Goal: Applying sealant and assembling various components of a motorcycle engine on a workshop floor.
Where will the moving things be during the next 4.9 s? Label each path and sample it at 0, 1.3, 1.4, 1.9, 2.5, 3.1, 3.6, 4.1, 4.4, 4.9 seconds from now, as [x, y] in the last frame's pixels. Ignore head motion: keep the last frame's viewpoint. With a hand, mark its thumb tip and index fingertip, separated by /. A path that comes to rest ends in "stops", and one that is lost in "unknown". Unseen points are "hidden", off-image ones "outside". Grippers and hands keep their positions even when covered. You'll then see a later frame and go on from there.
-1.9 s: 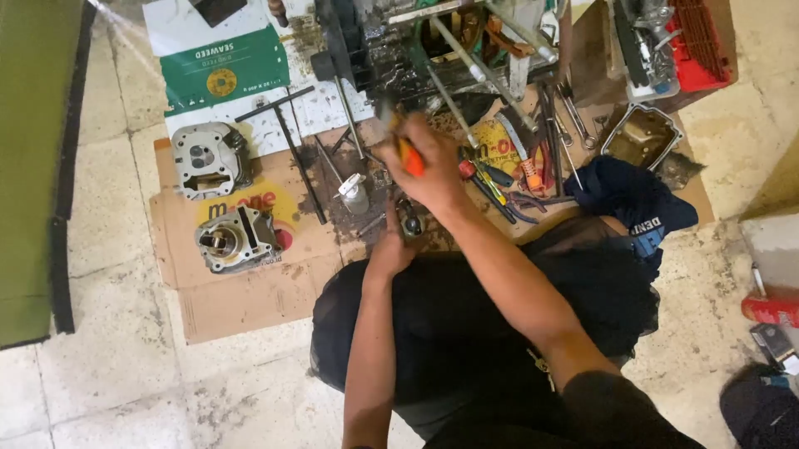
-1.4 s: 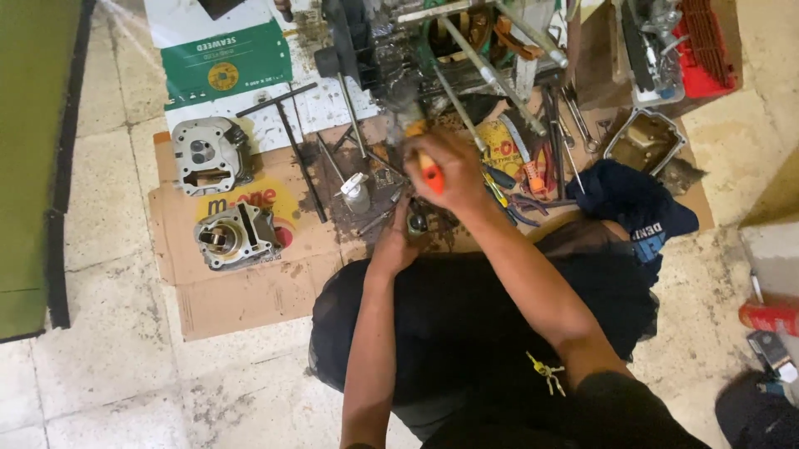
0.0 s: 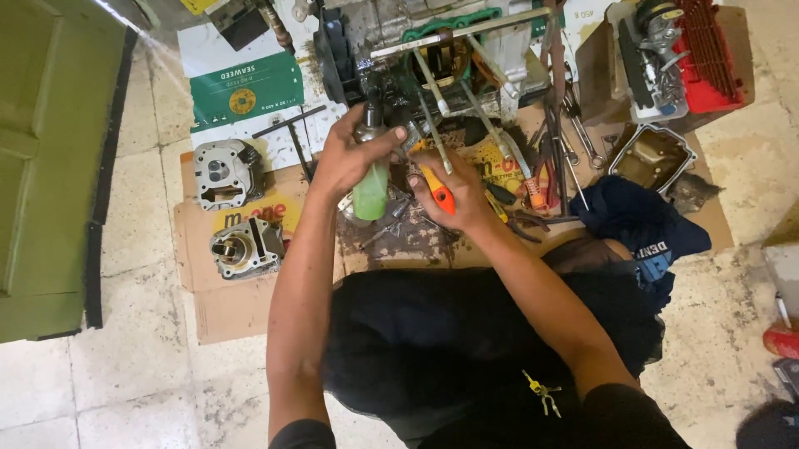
paintbrush with yellow and orange handle: [422, 167] [411, 148] [402, 130] [380, 143] [402, 143] [410, 159] [473, 145] [457, 163] [473, 157] [495, 156]
green spray bottle with black nozzle: [371, 175] [358, 180] [359, 187] [331, 235] [312, 203] [318, 194] stops
clear spray bottle with white nozzle: [357, 211] [357, 211] [357, 211] [357, 211] [357, 211] [357, 211] [357, 211] [367, 208] [360, 211] [370, 238]
left hand: [407, 137]/[390, 115] [390, 135]/[374, 122] [391, 145]/[362, 115] [350, 212]/[306, 206] [321, 185]/[303, 180] [332, 179]/[314, 175] [342, 215]/[304, 205] [380, 217]/[356, 190] [403, 220]/[371, 192] [407, 244]/[362, 193]
right hand: [417, 179]/[411, 164] [405, 177]/[412, 151] [393, 161]/[401, 129] [383, 170]/[380, 147] [401, 164]/[399, 151] [403, 180]/[399, 173] [449, 143]/[454, 140] [446, 163]/[445, 158] [452, 142]/[448, 135] [469, 156]/[467, 151]

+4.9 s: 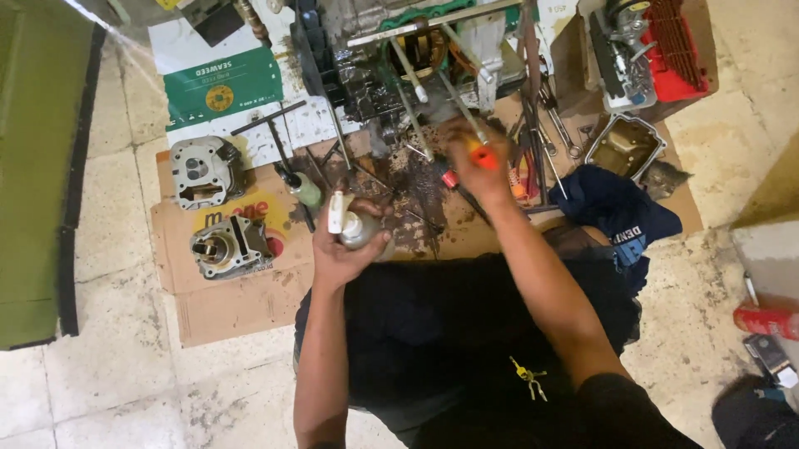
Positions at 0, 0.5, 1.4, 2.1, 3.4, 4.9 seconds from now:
paintbrush with yellow and orange handle: [474, 145] [485, 143] [463, 125] [461, 144] [458, 166] [379, 103]
clear spray bottle with white nozzle: [353, 228] [417, 186] [397, 182] [420, 170] [359, 172] [338, 146]
left hand: [391, 233]/[343, 183] [443, 185]/[417, 146] [426, 189]/[399, 154] [451, 175]/[430, 148] [404, 172]/[375, 136] [386, 135]/[362, 110]
right hand: [449, 146]/[447, 141] [469, 133]/[464, 128] [461, 124]/[464, 124] [445, 132]/[450, 130] [485, 202]/[469, 188] [411, 129]/[386, 111]

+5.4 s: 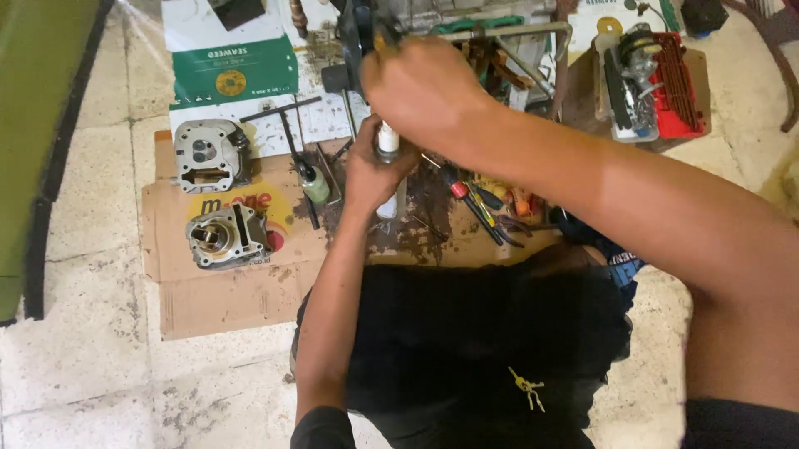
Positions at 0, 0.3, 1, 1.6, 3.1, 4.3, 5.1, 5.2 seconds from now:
paintbrush with yellow and orange handle: [382, 44] [393, 77] [402, 98] [434, 118] [430, 137] [444, 141] [428, 137] [437, 140]
clear spray bottle with white nozzle: [388, 160] [382, 166] [373, 164] [374, 173] [387, 171] [400, 148] [392, 152] [388, 152]
left hand: [426, 153]/[397, 115] [417, 162]/[392, 132] [394, 155]/[378, 131] [401, 167]/[383, 143] [416, 169]/[389, 137] [428, 136]/[421, 120] [413, 140]/[406, 124] [413, 139]/[400, 116]
right hand: [393, 82]/[395, 85] [404, 111]/[407, 111] [405, 141]/[402, 138] [436, 164]/[437, 145] [425, 158]/[426, 147] [443, 167]/[443, 155] [426, 157]/[428, 146] [438, 161]/[436, 148]

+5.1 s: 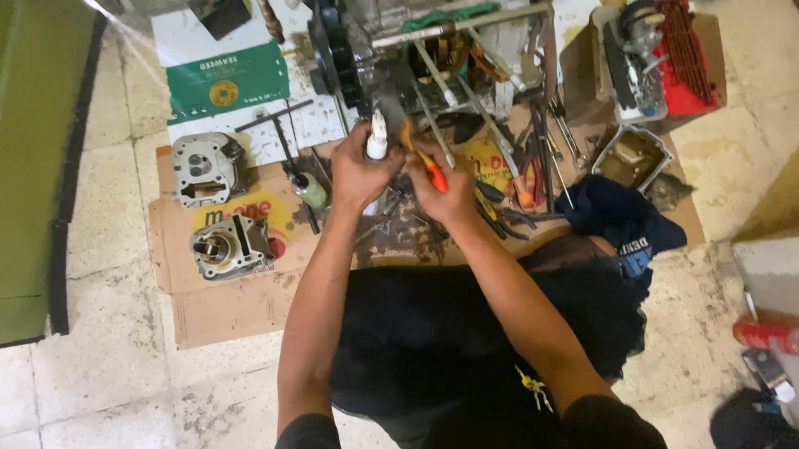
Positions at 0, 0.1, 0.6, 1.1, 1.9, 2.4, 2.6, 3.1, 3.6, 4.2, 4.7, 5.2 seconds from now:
paintbrush with yellow and orange handle: [411, 140] [421, 142] [401, 133] [418, 129] [404, 138] [440, 143] [409, 139] [483, 147] [459, 156] [500, 161] [452, 156] [465, 157]
clear spray bottle with white nozzle: [376, 157] [371, 157] [372, 158] [365, 154] [363, 152] [365, 157] [362, 161] [386, 171] [395, 184] [426, 188] [419, 191] [433, 186]
left hand: [397, 144]/[388, 128] [396, 143]/[381, 120] [400, 144]/[390, 126] [393, 146]/[385, 130] [385, 133]/[378, 124] [384, 141]/[378, 130] [378, 144]/[373, 135] [404, 154]/[399, 144] [418, 173]/[396, 149] [449, 176]/[438, 161] [437, 182]/[428, 174] [447, 176]/[441, 175]
right hand: [410, 160]/[412, 148] [423, 163]/[420, 150] [401, 149]/[398, 136] [435, 143]/[430, 133] [406, 169]/[404, 157] [435, 157]/[435, 149] [414, 162]/[416, 153] [439, 173]/[442, 165] [445, 173]/[443, 160] [486, 163]/[488, 158] [446, 158]/[446, 153] [455, 169]/[458, 167]

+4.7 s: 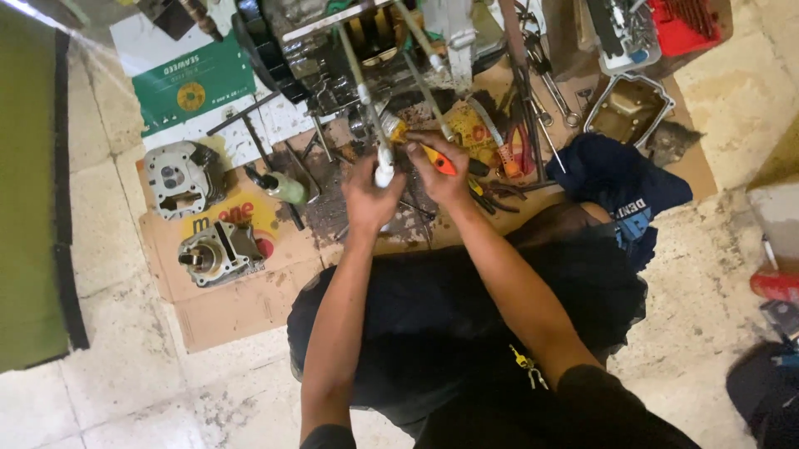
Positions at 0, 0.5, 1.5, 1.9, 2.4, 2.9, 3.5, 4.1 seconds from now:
paintbrush with yellow and orange handle: [411, 138] [430, 136] [458, 109] [418, 112] [403, 127] [382, 122] [401, 123] [348, 145]
clear spray bottle with white nozzle: [383, 180] [397, 172] [369, 178] [376, 172] [361, 157] [357, 168] [349, 178] [335, 175]
left hand: [402, 167]/[391, 159] [411, 160]/[404, 160] [382, 158]/[376, 153] [390, 155]/[378, 142] [372, 131]/[366, 129] [376, 153]/[364, 141] [359, 150]/[351, 143] [343, 153]/[330, 153]
right hand: [404, 142]/[404, 137] [421, 150]/[424, 147] [451, 109]/[448, 102] [412, 123]/[408, 119] [393, 127]/[389, 117] [382, 123]/[377, 114] [376, 133]/[373, 123] [340, 157]/[335, 151]

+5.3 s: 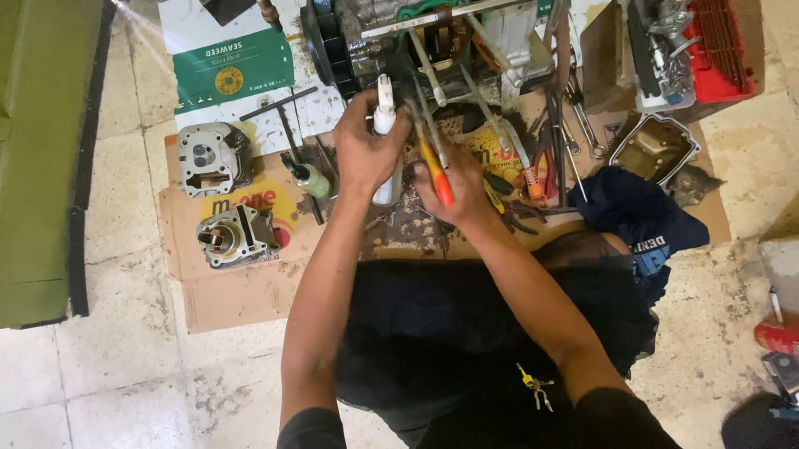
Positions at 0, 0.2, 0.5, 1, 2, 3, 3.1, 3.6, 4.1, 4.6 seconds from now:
paintbrush with yellow and orange handle: [422, 137] [401, 109] [413, 124] [410, 115] [416, 125] [444, 128] [470, 124] [435, 160] [509, 132] [479, 125]
clear spray bottle with white nozzle: [385, 135] [369, 135] [376, 137] [373, 132] [380, 140] [363, 191] stops
left hand: [401, 106]/[391, 98] [388, 115]/[382, 108] [392, 106]/[385, 94] [394, 99]/[387, 94] [399, 114]/[395, 107] [381, 175]/[365, 171] [380, 180]/[365, 173] [383, 182]/[355, 171] [380, 188]/[344, 175] [387, 201]/[342, 181]
right hand: [418, 165]/[419, 147] [397, 138]/[397, 113] [406, 152]/[405, 131] [409, 141]/[408, 123] [412, 162]/[417, 147] [445, 141]/[445, 131] [479, 131]/[466, 125] [434, 168]/[429, 166] [505, 140]/[499, 129] [489, 134]/[486, 138]

